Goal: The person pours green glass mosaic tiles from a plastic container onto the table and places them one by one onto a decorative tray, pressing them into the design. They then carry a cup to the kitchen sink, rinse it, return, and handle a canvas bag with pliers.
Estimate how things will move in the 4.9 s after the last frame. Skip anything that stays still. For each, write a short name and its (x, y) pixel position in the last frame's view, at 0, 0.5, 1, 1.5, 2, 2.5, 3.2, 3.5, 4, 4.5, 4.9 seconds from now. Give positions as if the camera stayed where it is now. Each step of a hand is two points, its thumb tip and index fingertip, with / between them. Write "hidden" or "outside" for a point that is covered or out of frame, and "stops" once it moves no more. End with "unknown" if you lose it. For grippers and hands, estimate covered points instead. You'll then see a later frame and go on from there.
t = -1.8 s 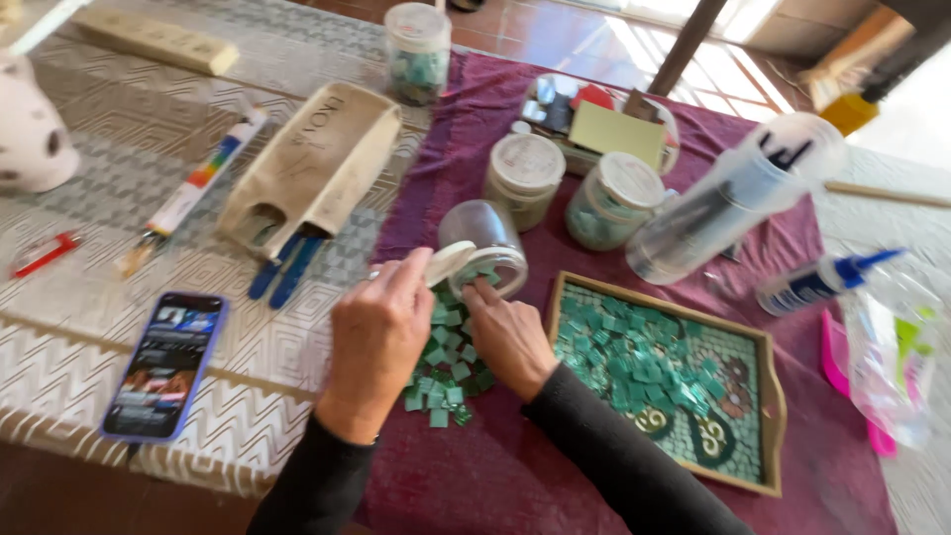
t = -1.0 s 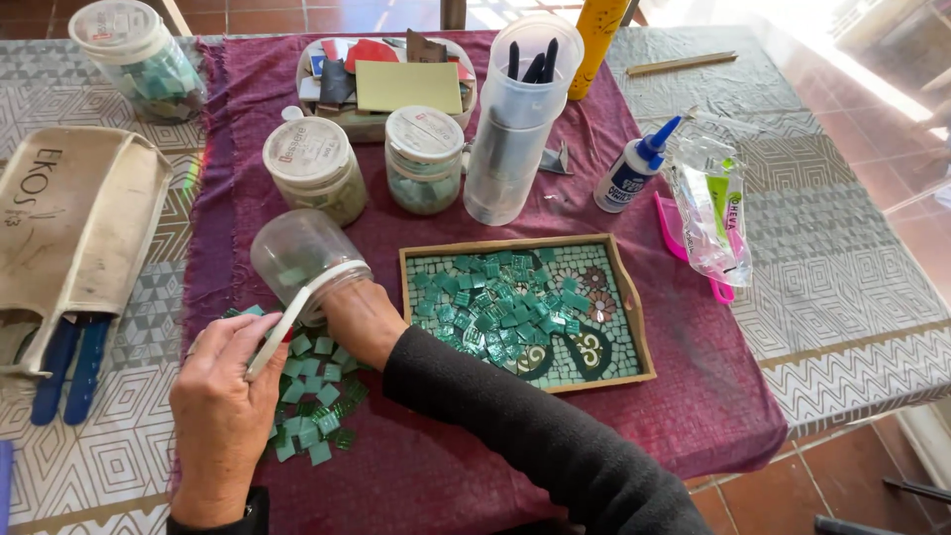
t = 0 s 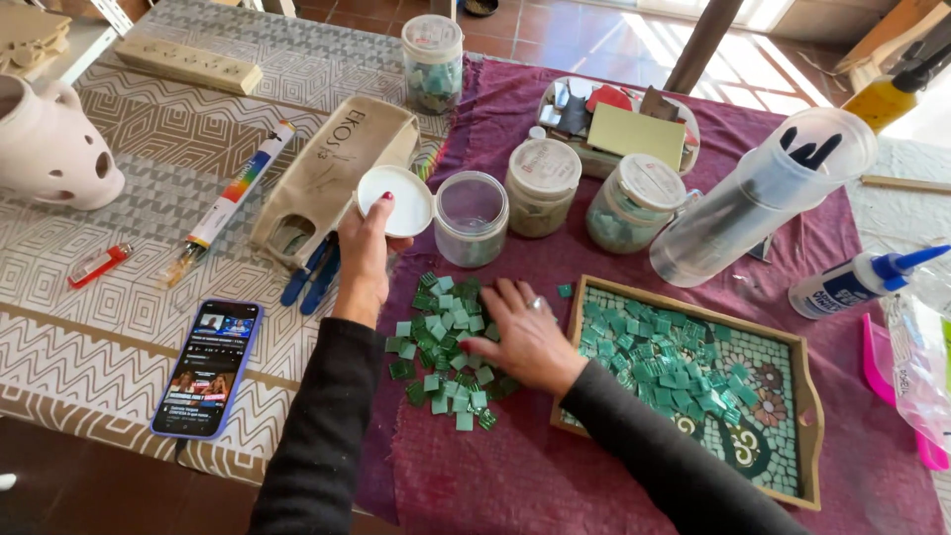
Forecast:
bunch of green glass mosaic tiles: (446, 349) (452, 355) (488, 338) (491, 336) (500, 239) (462, 184) (458, 187) (467, 198) (463, 227) stops
left hand: (385, 191)/(388, 204) (454, 351)/(433, 301) (477, 353)/(433, 288) (490, 321)/(461, 286) (449, 256)/(467, 224) (448, 162)/(448, 137) (467, 185)/(471, 154) (466, 189)/(460, 153) (458, 315)/(502, 284) (489, 404)/(470, 328) (409, 397)/(442, 325)
right hand: (460, 338)/(485, 289) (418, 415)/(446, 325) (425, 350)/(449, 290) (443, 342)/(442, 322) (483, 243)/(484, 222) (440, 177)/(447, 164) (453, 192)/(457, 182) (457, 189)/(461, 179) (517, 277)/(527, 285) (529, 334)/(528, 306) (441, 413)/(504, 337)

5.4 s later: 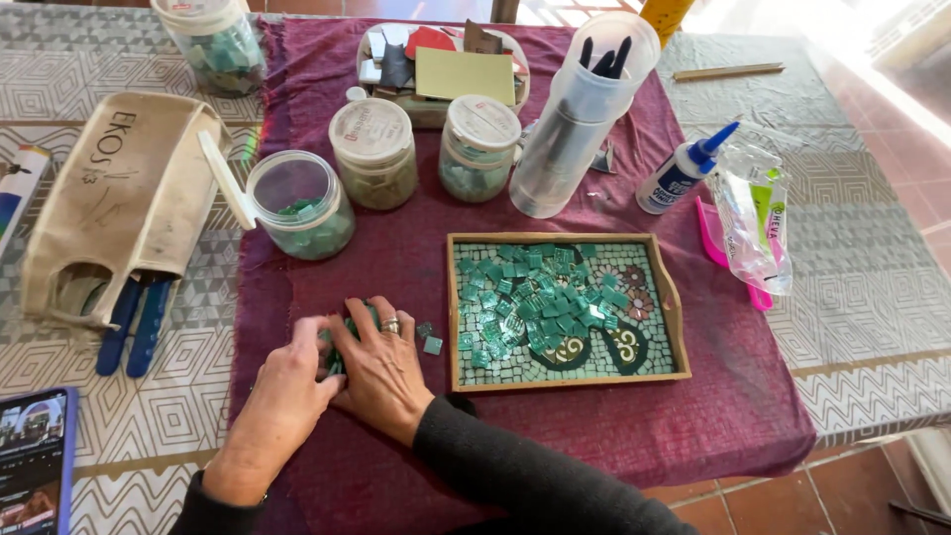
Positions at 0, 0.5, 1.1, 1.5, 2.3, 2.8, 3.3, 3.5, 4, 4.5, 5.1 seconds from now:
bunch of green glass mosaic tiles: (305, 218) (305, 218) (318, 148) (297, 137) (300, 214) stops
left hand: (337, 385)/(327, 326) (349, 362)/(346, 292) (298, 207)/(292, 176) (292, 214)/(295, 190) (234, 285)/(259, 252) (248, 298)/(242, 284) (230, 302)/(232, 299) (237, 354)/(248, 351) (257, 410)/(254, 379) (301, 388)/(299, 370) (320, 254)/(328, 247)
right hand: (335, 382)/(330, 317) (357, 340)/(351, 325) (285, 143)/(280, 132) (252, 124)/(276, 133) (274, 176)/(257, 171) (301, 385)/(330, 306) (315, 378)/(337, 374) (322, 368)/(348, 363) (337, 430)/(378, 345) (371, 374)/(377, 371) (353, 373)/(367, 377)

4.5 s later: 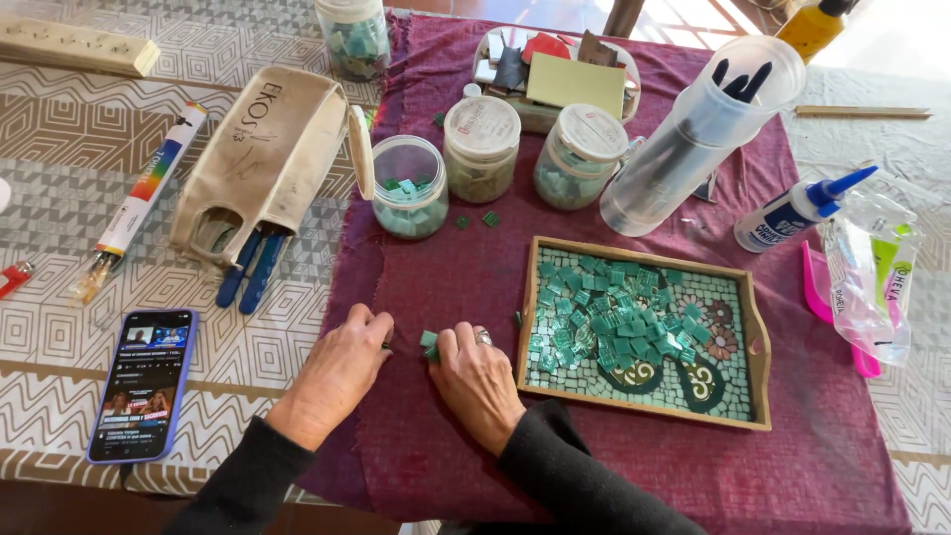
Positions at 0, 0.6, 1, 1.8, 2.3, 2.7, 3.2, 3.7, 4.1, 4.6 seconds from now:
left hand: (380, 354)/(382, 337) (421, 234)/(430, 228) (414, 167)/(404, 167) (406, 377)/(415, 354) (509, 394)/(496, 353) (497, 387)/(497, 384) (475, 389)/(484, 382) (489, 393)/(491, 369) (495, 404)/(494, 394) (412, 151)/(410, 150)
right hand: (444, 354)/(451, 351) (428, 349)/(440, 355) (438, 342)/(454, 359) (394, 119)/(406, 147) (517, 319)/(515, 308) (503, 285)/(497, 285) (476, 244)/(470, 244) (485, 246)/(473, 238) (448, 176)/(448, 162) (426, 137)/(423, 117)

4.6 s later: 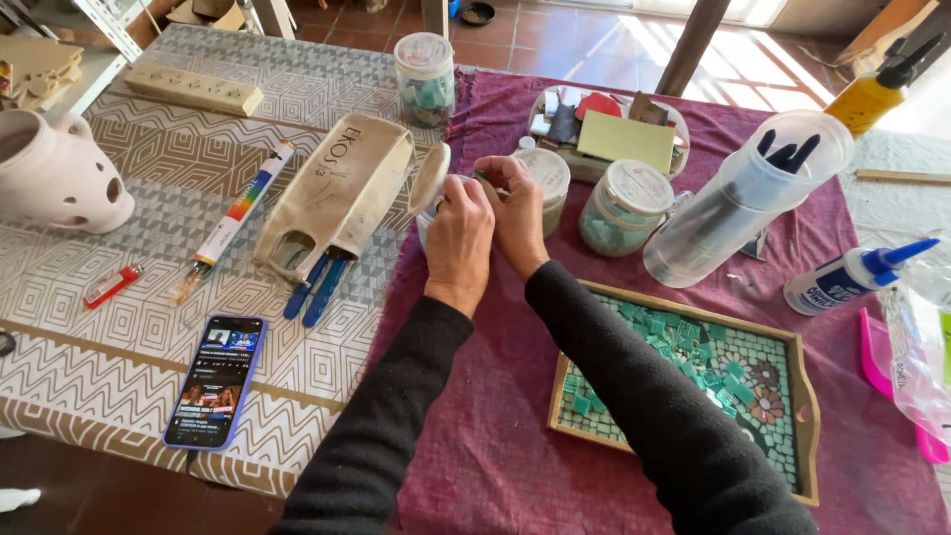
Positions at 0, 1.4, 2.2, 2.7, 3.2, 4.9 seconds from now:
clear plastic jar with hinged white lid: (431, 218) (444, 211) (500, 195) (481, 179) (316, 81) hidden
bunch of green glass mosaic tiles: hidden hidden hidden hidden (334, 143) outside
left hand: (465, 192)/(463, 191) (467, 203)/(463, 158) (511, 236)/(529, 178) (485, 183)/(545, 116) (275, 23)/(355, 85) unknown
right hand: (479, 181)/(478, 163) (484, 231)/(471, 190) (510, 238)/(494, 208) (484, 312)/(499, 269) (448, 34)/(445, 20) unknown

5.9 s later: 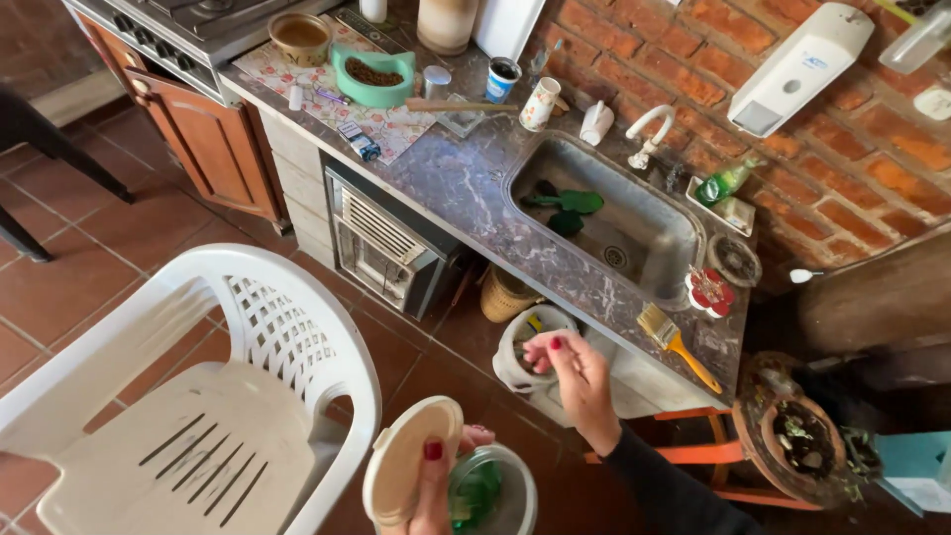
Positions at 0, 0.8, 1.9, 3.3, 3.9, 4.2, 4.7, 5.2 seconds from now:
clear plastic jar with hinged white lid: (487, 493) (491, 270) (432, 127) (427, 173) (434, 262) (438, 248) stops
bunch of green glass mosaic tiles: (474, 495) (485, 269) (427, 129) (424, 172) (432, 260) (435, 246) stops
floral paper cup: (539, 104) (539, 104) (539, 104) (518, 209) (483, 251) (477, 255) (483, 244) (479, 247)
white faucet handle: (639, 159) (639, 159) (536, 118) (520, 100) stops
left hand: (430, 446)/(451, 431) (473, 232)/(494, 243) (413, 116)/(426, 122) (400, 151)/(416, 167) (413, 233)/(420, 256) (417, 219)/(427, 244) (421, 224)/(435, 245) (424, 219)/(436, 238)
right hand: (544, 359)/(531, 358) (620, 238)/(622, 232) (551, 136)/(555, 130) (503, 226)/(520, 215) (467, 269)/(487, 259) (460, 274)/(482, 266) (466, 262)/(487, 249) (464, 264)/(483, 258)

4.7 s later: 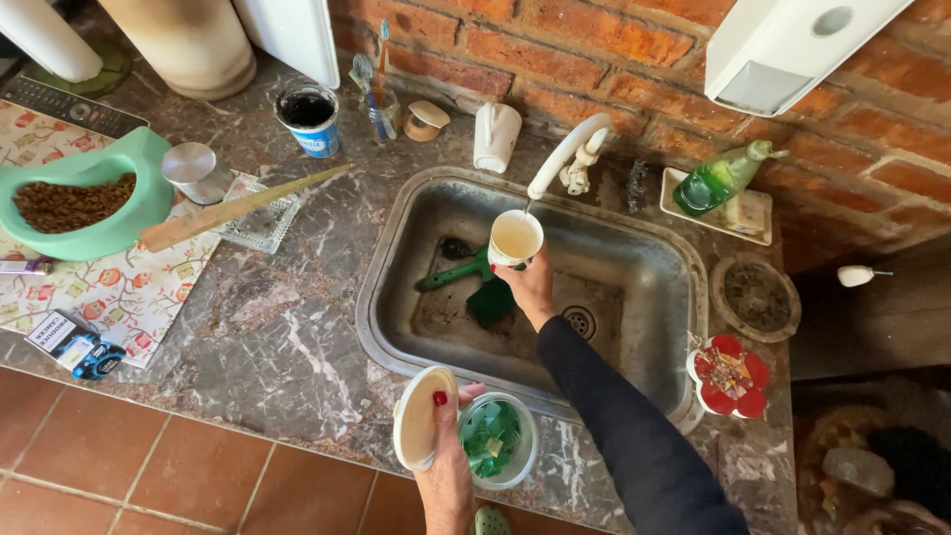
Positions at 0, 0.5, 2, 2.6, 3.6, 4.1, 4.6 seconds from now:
clear plastic jar with hinged white lid: (495, 440) (496, 435) (354, 361) (345, 323) (248, 473) outside outside
bunch of green glass mosaic tiles: (489, 435) (490, 432) (353, 361) (343, 321) (249, 470) outside outside
floral paper cup: (514, 241) (507, 234) (451, 342) (451, 342) (451, 342) outside outside
white faucet handle: (575, 178) (575, 178) (575, 178) (583, 44) (547, 60) hidden hidden
left hand: (440, 398)/(472, 403) (440, 391)/(469, 396) (251, 360)/(300, 340) (236, 328)/(289, 308) outside/(181, 491) outside outside
right hand: (497, 270)/(520, 234) (494, 265)/(514, 236) (495, 318)/(464, 272) (568, 39)/(594, 57) (475, 396)/(473, 290) unknown

